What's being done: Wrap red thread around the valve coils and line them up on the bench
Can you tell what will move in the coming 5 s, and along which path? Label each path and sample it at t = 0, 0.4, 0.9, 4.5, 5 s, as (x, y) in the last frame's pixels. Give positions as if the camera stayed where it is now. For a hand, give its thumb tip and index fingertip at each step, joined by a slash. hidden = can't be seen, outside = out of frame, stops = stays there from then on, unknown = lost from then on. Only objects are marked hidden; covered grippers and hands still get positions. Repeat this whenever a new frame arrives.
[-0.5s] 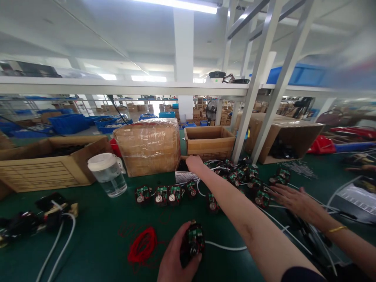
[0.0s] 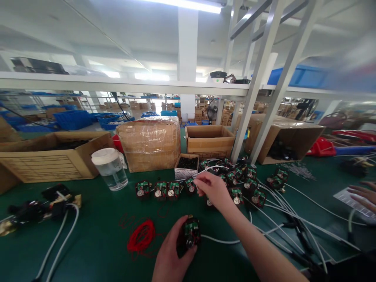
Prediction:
black valve with green circuit board and white cable: (190, 233) (190, 233) (188, 235) (246, 216) (265, 221)
left hand: (189, 246)/(186, 219) (190, 246)/(187, 219) (190, 246)/(188, 219) (236, 222)/(229, 200) (252, 232)/(249, 203)
right hand: (195, 180)/(195, 184) (200, 239)/(199, 233) (200, 238)/(199, 241) (256, 217)/(258, 220) (271, 212)/(266, 215)

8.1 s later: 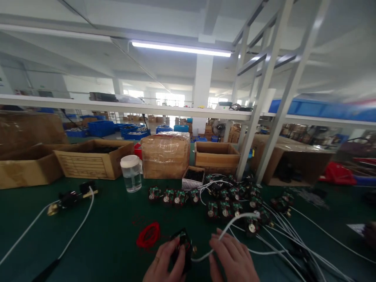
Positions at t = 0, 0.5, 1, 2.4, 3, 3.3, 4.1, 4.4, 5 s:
black valve with green circuit board and white cable: (183, 249) (193, 238) (194, 245) (201, 246) (202, 242) (200, 244) (199, 242) (201, 242) (204, 238)
left hand: (174, 260)/(186, 246) (188, 256)/(199, 245) (183, 255)/(192, 230) (195, 262)/(198, 229) (195, 261)/(198, 229) (197, 266)/(196, 227) (168, 217)/(172, 218) (183, 218)/(182, 226) (201, 252)/(196, 260)

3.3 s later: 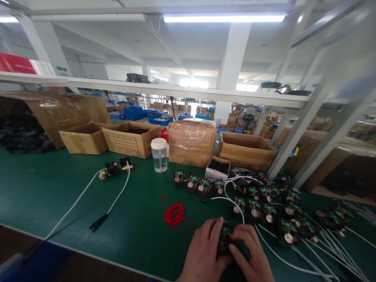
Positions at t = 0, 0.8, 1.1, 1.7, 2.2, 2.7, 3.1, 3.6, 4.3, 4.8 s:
black valve with green circuit board and white cable: (224, 237) (225, 235) (229, 237) (235, 236) (226, 233) stops
short piece of red thread: hidden hidden hidden (233, 246) hidden hidden hidden hidden (227, 223) (227, 222)
left hand: (221, 257)/(221, 220) (192, 202)/(195, 203) (210, 208)/(208, 215) (233, 250)/(226, 255) (218, 236)/(218, 244) (215, 218)/(218, 226) (217, 216)/(219, 223) (215, 222)/(219, 225) (219, 222)/(222, 223) (221, 222)/(222, 223)
right hand: (233, 243)/(233, 241) (242, 238)/(238, 231) (244, 235)/(238, 229) (245, 251)/(233, 252) (232, 249)/(229, 245) (235, 233)/(233, 238) (235, 232)/(231, 229) (234, 230)/(230, 229) (238, 224)/(234, 225) (232, 224)/(231, 225)

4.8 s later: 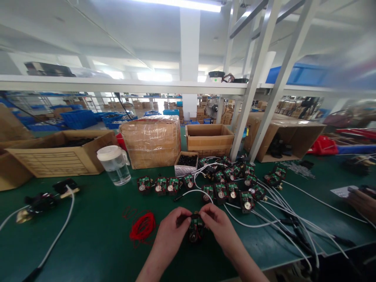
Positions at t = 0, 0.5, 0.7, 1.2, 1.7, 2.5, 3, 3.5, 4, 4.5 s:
left hand: (189, 218)/(192, 218) (189, 218)/(192, 218) (187, 222)/(192, 216) (186, 240)/(190, 214) (191, 244)/(191, 215) (187, 244)/(188, 215) unknown
right hand: (201, 215)/(200, 216) (201, 219)/(199, 216) (203, 221)/(199, 216) (206, 241)/(199, 215) (206, 242)/(200, 215) (208, 235)/(198, 215) (189, 162)/(188, 162) (182, 159)/(186, 156) (207, 214)/(207, 215) (204, 240)/(203, 235)

